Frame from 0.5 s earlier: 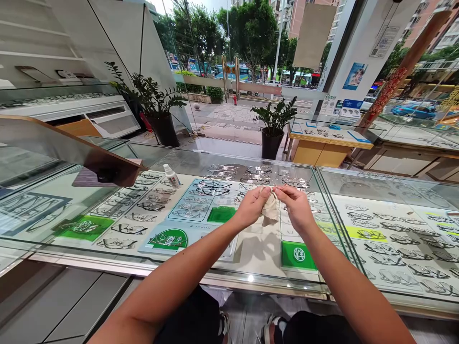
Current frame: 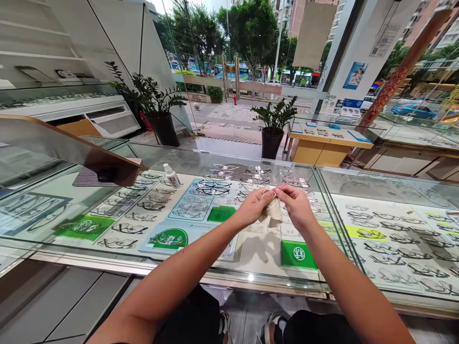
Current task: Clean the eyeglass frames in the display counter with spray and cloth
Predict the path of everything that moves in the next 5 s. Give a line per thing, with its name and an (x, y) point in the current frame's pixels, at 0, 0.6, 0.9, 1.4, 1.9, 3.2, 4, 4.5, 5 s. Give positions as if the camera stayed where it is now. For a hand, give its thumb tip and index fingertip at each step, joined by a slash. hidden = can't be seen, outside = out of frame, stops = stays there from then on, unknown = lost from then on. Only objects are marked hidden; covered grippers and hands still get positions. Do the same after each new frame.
beige cleaning cloth: (272, 207) (270, 188) (282, 191) (275, 208) (271, 201) (265, 188) (265, 193) (256, 182) (263, 213)
thin metal-frame eyeglasses: (277, 194) (286, 184) (287, 193) (280, 194) (277, 193) (272, 196) (266, 208) (281, 192) (288, 187)
left hand: (276, 192)/(274, 200) (262, 177)/(271, 179) (275, 195)/(285, 194) (281, 198)/(280, 202) (277, 193)/(280, 196) (265, 183)/(270, 185) (270, 188)/(268, 187) (253, 172)/(257, 175) (279, 199)/(265, 213)
right hand: (275, 192)/(275, 192) (291, 180)/(292, 184) (288, 182)/(288, 189) (279, 190)/(280, 195) (275, 189)/(276, 193) (274, 193)/(273, 198) (264, 202)/(264, 202) (287, 185)/(286, 190) (296, 180)/(294, 184)

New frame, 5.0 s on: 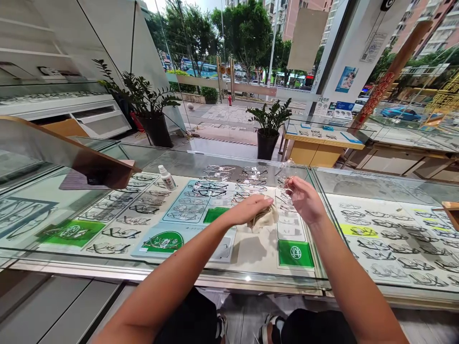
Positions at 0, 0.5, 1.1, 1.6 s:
beige cleaning cloth: (261, 213) (265, 227) stops
thin metal-frame eyeglasses: (285, 187) (281, 190) (266, 187) (270, 189)
left hand: (276, 199)/(262, 213) (267, 193)/(269, 183) (257, 181)/(260, 175) (266, 188)/(266, 186)
right hand: (293, 180)/(291, 184) (286, 187)/(287, 194) (273, 199)/(277, 206) (274, 194)/(274, 200)

